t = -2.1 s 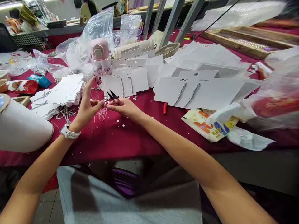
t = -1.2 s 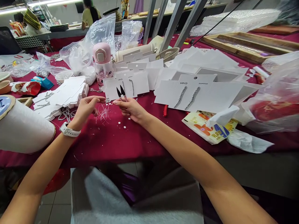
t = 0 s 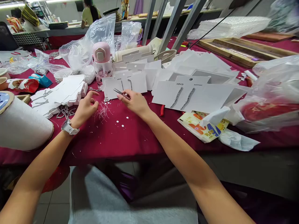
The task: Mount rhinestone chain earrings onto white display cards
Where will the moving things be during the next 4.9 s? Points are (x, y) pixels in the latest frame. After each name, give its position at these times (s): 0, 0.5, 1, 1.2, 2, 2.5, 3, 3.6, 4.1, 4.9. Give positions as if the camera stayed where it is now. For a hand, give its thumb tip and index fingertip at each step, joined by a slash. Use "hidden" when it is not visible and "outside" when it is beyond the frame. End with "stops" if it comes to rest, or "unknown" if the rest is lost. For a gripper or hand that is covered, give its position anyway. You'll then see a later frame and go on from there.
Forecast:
pink thread snips with black blades: (123, 95) (102, 89) (86, 107) (81, 112) stops
white display card with rhinestone earrings: (125, 85) (125, 85) (125, 85) (125, 85) (124, 89) (124, 90) (131, 86) (119, 109) (117, 107) (114, 98)
left hand: (97, 104)/(100, 96) (115, 123)/(118, 120) (117, 126)/(121, 124) (117, 127)/(122, 123) (114, 117)/(123, 108) (112, 116)/(119, 114) (103, 108)/(111, 108) (110, 106)/(106, 107) (109, 104)/(104, 107) (104, 99)/(100, 103)
right hand: (117, 95)/(119, 98) (102, 89)/(108, 91) unknown

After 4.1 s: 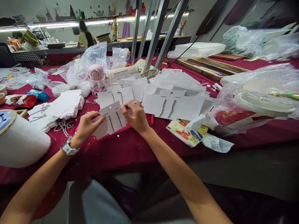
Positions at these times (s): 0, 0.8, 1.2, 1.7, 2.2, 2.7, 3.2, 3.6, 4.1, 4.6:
white display card with rhinestone earrings: (113, 119) (109, 112) (110, 107) (129, 124) (134, 135) (136, 136) (121, 121) (111, 120) stops
left hand: (105, 117)/(101, 119) (101, 112)/(98, 117) (97, 108)/(94, 113) (108, 121)/(107, 123) (113, 131)/(116, 129) (113, 131)/(116, 128) (109, 118)/(105, 118) (103, 115)/(100, 110) (101, 113)/(100, 109) (100, 111)/(100, 111)
right hand: (121, 108)/(121, 112) (131, 106)/(131, 105) (134, 109)/(130, 115) unknown

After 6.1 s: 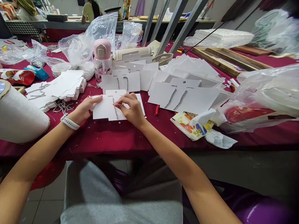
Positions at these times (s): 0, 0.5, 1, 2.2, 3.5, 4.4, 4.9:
white display card with rhinestone earrings: (116, 106) (117, 106) (116, 104) (119, 101) (121, 97) (119, 102) (115, 103)
right hand: (114, 104)/(114, 107) (114, 104)/(114, 107) (113, 108)/(113, 108) (116, 103)/(117, 106) (119, 98)/(119, 100) (128, 100)/(126, 105) (118, 102)/(117, 105)

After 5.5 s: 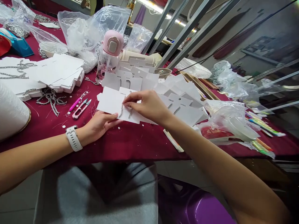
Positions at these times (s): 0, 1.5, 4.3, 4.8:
white display card with rhinestone earrings: (125, 106) (124, 106) (132, 107) (131, 108)
right hand: (128, 105)/(121, 106) (124, 107)/(121, 108) (198, 189)/(165, 175) (142, 97)/(137, 96)

